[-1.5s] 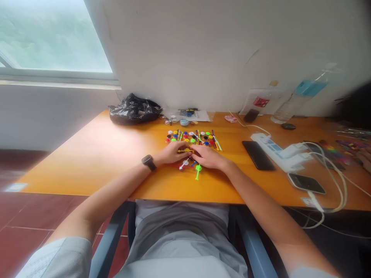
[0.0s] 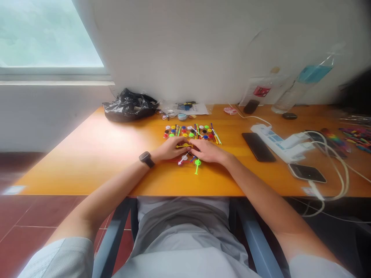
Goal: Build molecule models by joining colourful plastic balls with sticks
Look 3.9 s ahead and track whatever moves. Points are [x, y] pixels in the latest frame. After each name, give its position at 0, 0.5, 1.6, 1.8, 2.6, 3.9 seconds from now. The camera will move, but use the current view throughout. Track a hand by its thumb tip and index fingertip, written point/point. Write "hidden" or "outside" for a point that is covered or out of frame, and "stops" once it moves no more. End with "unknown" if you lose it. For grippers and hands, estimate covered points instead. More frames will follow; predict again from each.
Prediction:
yellow ball-and-stick piece: [184, 145] [186, 145] [187, 144] [186, 144] [187, 147] [188, 152]
left hand: [191, 148]/[190, 146] [191, 148]/[189, 148] [192, 148]/[190, 144] [192, 147]/[188, 145] [193, 151]/[188, 148] [164, 116]/[165, 117]

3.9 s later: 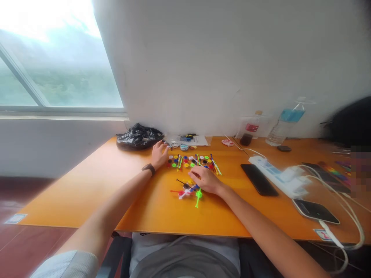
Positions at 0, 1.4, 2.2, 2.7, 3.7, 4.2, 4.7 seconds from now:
clear plastic bag: hidden [190, 128] [182, 145] [185, 146] [186, 149] [170, 147] [176, 148]
yellow ball-and-stick piece: [190, 182] [190, 182] [190, 182] [190, 182] [190, 182] [189, 181] [190, 164]
left hand: [167, 147]/[169, 148] [177, 125]/[177, 119] [181, 140]/[193, 132] [184, 142]/[197, 134] [187, 158]/[198, 143] [176, 154]/[183, 140] [186, 145]/[191, 129]
right hand: [190, 173]/[195, 179] [193, 134]/[196, 133] [185, 144]/[192, 139] [194, 143]/[199, 140] [198, 158]/[193, 158] [192, 186]/[189, 177] [194, 171]/[194, 166]

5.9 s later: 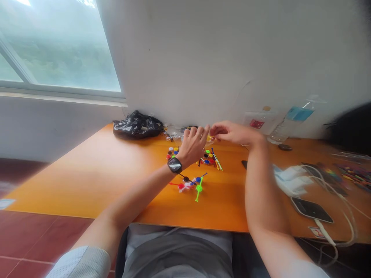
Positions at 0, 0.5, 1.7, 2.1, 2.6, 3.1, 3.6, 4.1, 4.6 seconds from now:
clear plastic bag: [188, 141] [187, 139] [180, 133] [181, 135] [182, 135] [180, 136] stops
black ball-and-stick piece: [186, 178] [186, 178] [185, 173] [205, 116] [192, 127] hidden hidden hidden hidden
red ball-and-stick piece: [181, 185] [181, 185] [181, 185] [181, 185] [181, 185] [182, 186] [187, 126] [195, 127] hidden
left hand: [202, 144]/[210, 126] [201, 141]/[207, 121] [186, 132]/[187, 114] [188, 136]/[193, 117] [191, 134]/[194, 118] [187, 134]/[191, 117] [189, 134]/[192, 119] [190, 134]/[195, 117] [184, 131]/[189, 115]
right hand: [214, 140]/[212, 138] [208, 134]/[208, 133] [179, 169]/[178, 167] [210, 109]/[211, 109] [195, 119]/[196, 121] [177, 189]/[177, 184] [192, 121]/[193, 121] [198, 115]/[198, 113] [192, 174]/[192, 169]

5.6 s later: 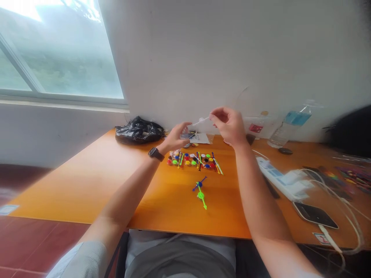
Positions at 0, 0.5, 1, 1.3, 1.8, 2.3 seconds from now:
green ball-and-stick piece: [201, 195] [201, 195] [201, 195] [202, 197] [188, 165] [198, 122]
blue ball-and-stick piece: [199, 184] [199, 184] [199, 184] [202, 185] [194, 160] [204, 125]
right hand: [208, 116]/[210, 117] [191, 140]/[194, 142] [202, 192]/[194, 185] [200, 190]/[193, 184] [194, 158]/[191, 156] [204, 120]/[204, 120]

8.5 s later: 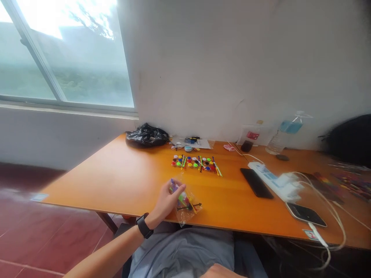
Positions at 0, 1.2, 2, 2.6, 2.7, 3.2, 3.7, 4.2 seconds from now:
clear plastic bag: [185, 204] [185, 201] [191, 180] [189, 176] [189, 175] [192, 171] [189, 175] [191, 172]
black ball-and-stick piece: [190, 207] [190, 204] [192, 193] [188, 186] [187, 184] [193, 179] [189, 185] [192, 181]
green ball-and-stick piece: [181, 198] [182, 195] [189, 181] [187, 178] [186, 178] [196, 165] stops
blue ball-and-stick piece: [175, 186] [174, 187] [188, 165] [187, 169] [187, 169] [190, 167] hidden hidden
left hand: [185, 185]/[182, 189] [184, 184]/[181, 187] [198, 170]/[198, 172] [193, 160]/[191, 165] [192, 159]/[190, 164] [192, 161]/[190, 160] [192, 161]/[188, 163] [187, 159]/[188, 159]

